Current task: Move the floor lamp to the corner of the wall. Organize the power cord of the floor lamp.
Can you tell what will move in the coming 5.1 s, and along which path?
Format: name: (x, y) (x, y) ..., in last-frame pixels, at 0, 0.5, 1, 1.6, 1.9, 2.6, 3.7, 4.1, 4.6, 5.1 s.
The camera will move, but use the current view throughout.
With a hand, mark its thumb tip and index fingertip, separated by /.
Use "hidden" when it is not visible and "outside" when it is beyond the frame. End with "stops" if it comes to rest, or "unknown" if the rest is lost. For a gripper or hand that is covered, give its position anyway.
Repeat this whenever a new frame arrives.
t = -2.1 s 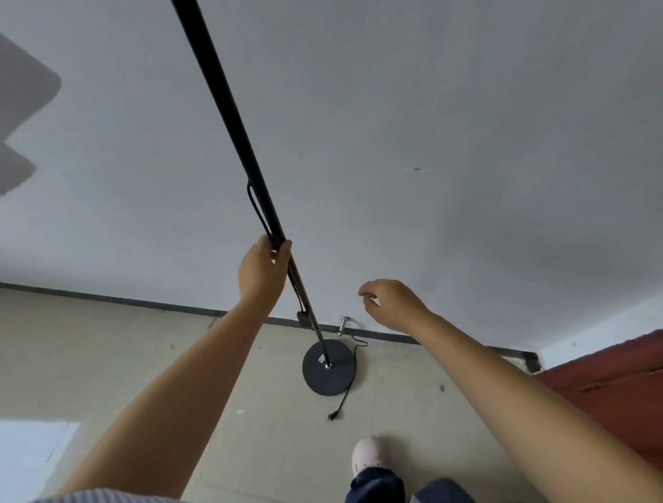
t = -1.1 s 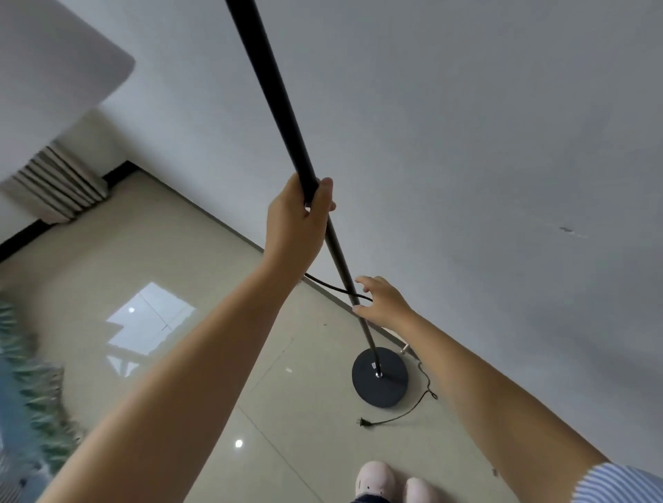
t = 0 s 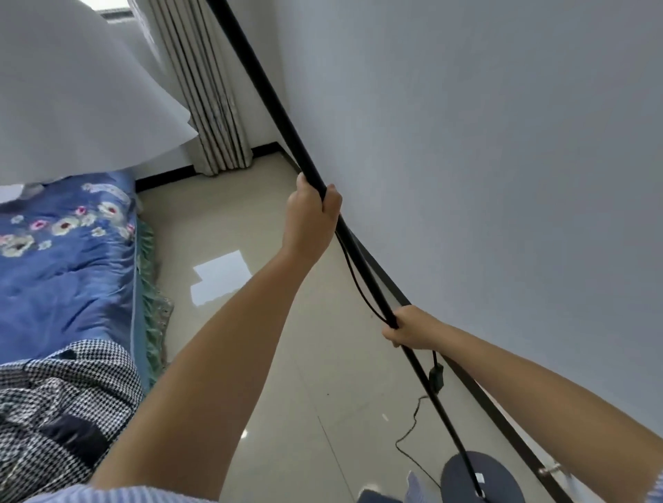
black floor lamp with white shade: (340, 226) (230, 89) (186, 49) (179, 20) (178, 15) (191, 11) (199, 1) outside outside outside
black power cord with inline switch: (436, 378) (341, 244) (274, 164) (244, 112) (237, 99) (236, 84) (241, 74) (237, 55) (226, 47) (226, 44)
left hand: (325, 182)/(329, 194) (230, 79)/(227, 82) (186, 38)/(186, 43) (180, 15)/(179, 18) (181, 13)/(178, 15) (194, 7)/(194, 10) (205, 5)/(201, 4) (213, 8)/(212, 7) (202, 22)/(206, 23) (193, 30)/(198, 31)
right hand: (385, 331)/(395, 343) (290, 205)/(295, 206) (234, 130)/(238, 138) (216, 86)/(216, 86) (212, 76)/(211, 75) (215, 61)/(218, 66) (230, 51)/(229, 54) (227, 29)/(227, 34) (217, 17)/(214, 15) (214, 19)/(209, 16)

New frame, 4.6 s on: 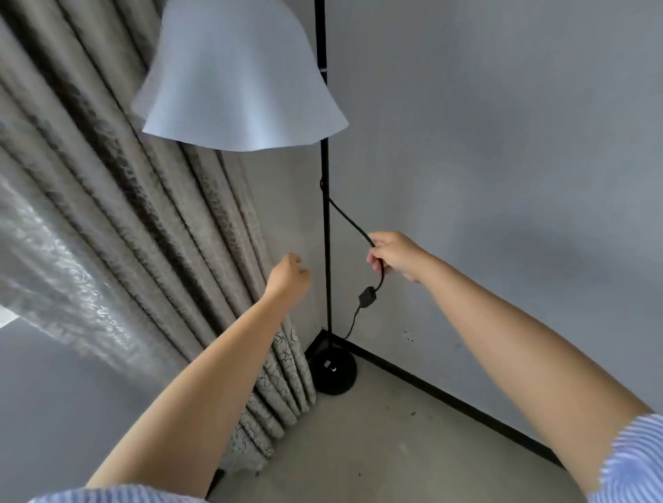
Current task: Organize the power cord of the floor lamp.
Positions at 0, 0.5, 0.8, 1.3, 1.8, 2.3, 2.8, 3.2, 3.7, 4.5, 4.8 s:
black floor lamp with white shade: (325, 187) (325, 187) (325, 187) (325, 187) (307, 236) (301, 217) (310, 181) stops
black power cord with inline switch: (367, 297) (430, 322) (471, 302) (477, 368) (432, 379) (392, 339) (387, 317) (400, 335) (426, 327) (403, 286) (376, 295)
left hand: (298, 266)/(296, 257) (322, 324)/(321, 310) (321, 355)/(316, 340) (318, 354)/(333, 351) (321, 302)/(331, 310) (146, 214)/(155, 236) (238, 163)/(244, 138) (303, 235)/(295, 209) (405, 318)/(405, 304) (400, 288)/(392, 292) (356, 293)/(350, 297)
right hand: (374, 253)/(356, 246) (429, 284)/(409, 282) (445, 237)/(416, 243) (434, 293)/(432, 306) (414, 317)/(396, 318) (360, 268)/(358, 288) (350, 290)/(353, 279) (400, 352)/(399, 350) (454, 348)/(443, 337) (422, 281)/(418, 290) (418, 295)/(426, 307)

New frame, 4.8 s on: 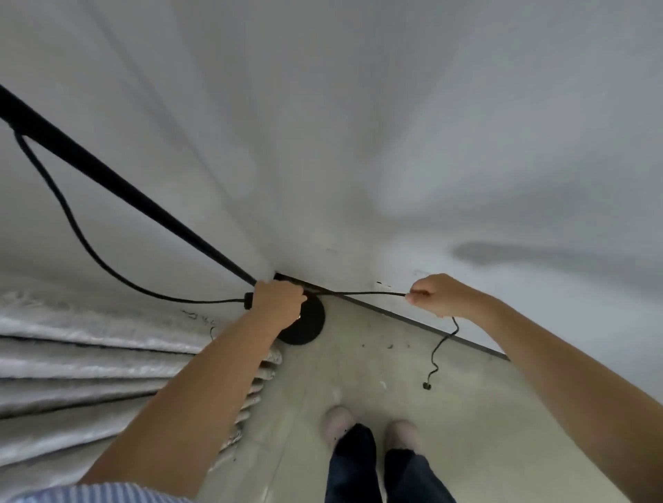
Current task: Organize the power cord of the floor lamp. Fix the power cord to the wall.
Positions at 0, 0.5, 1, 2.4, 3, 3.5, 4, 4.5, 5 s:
black power cord with inline switch: (337, 294) (327, 255) (325, 256) (340, 259) (394, 287) (416, 273) (424, 272) (437, 279) (439, 280)
left hand: (303, 293)/(293, 297) (312, 261)/(311, 259) (311, 258)/(316, 255) (322, 259)/(325, 258) (383, 284)/(386, 275) (406, 269)/(411, 267) (403, 266)/(416, 264) (420, 273)/(424, 275) (423, 287)/(433, 289)
right hand: (407, 292)/(420, 307) (352, 254)/(352, 264) (339, 258)/(339, 254) (365, 266)/(361, 260) (413, 298)/(409, 303) (432, 277)/(431, 275) (434, 273)/(434, 272) (444, 284)/(442, 281) (443, 309)/(436, 314)

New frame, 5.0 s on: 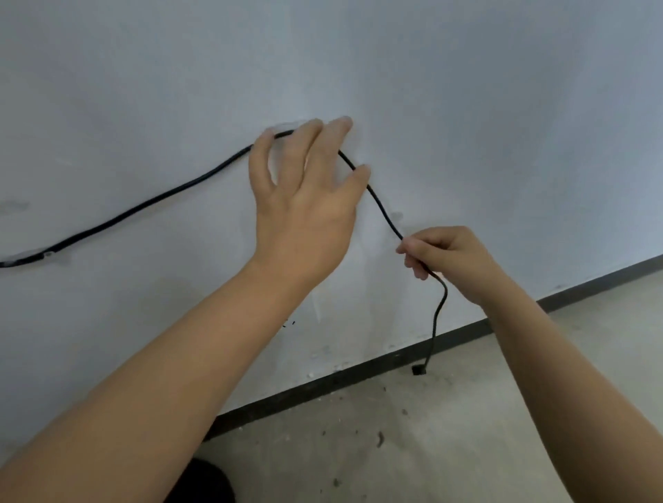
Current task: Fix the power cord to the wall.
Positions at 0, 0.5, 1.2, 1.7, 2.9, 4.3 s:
black power cord with inline switch: (345, 158) (370, 223) (384, 207) (373, 203) (337, 335) (352, 322)
left hand: (327, 190)/(347, 178) (373, 230)/(390, 246) (381, 211)/(382, 230) (359, 219)/(363, 214) (291, 418)/(297, 413) (282, 376)/(277, 376)
right hand: (401, 240)/(397, 254) (410, 264)/(423, 281) (420, 246)/(436, 263) (397, 256)/(411, 279) (318, 357)/(312, 367) (334, 347)/(330, 363)

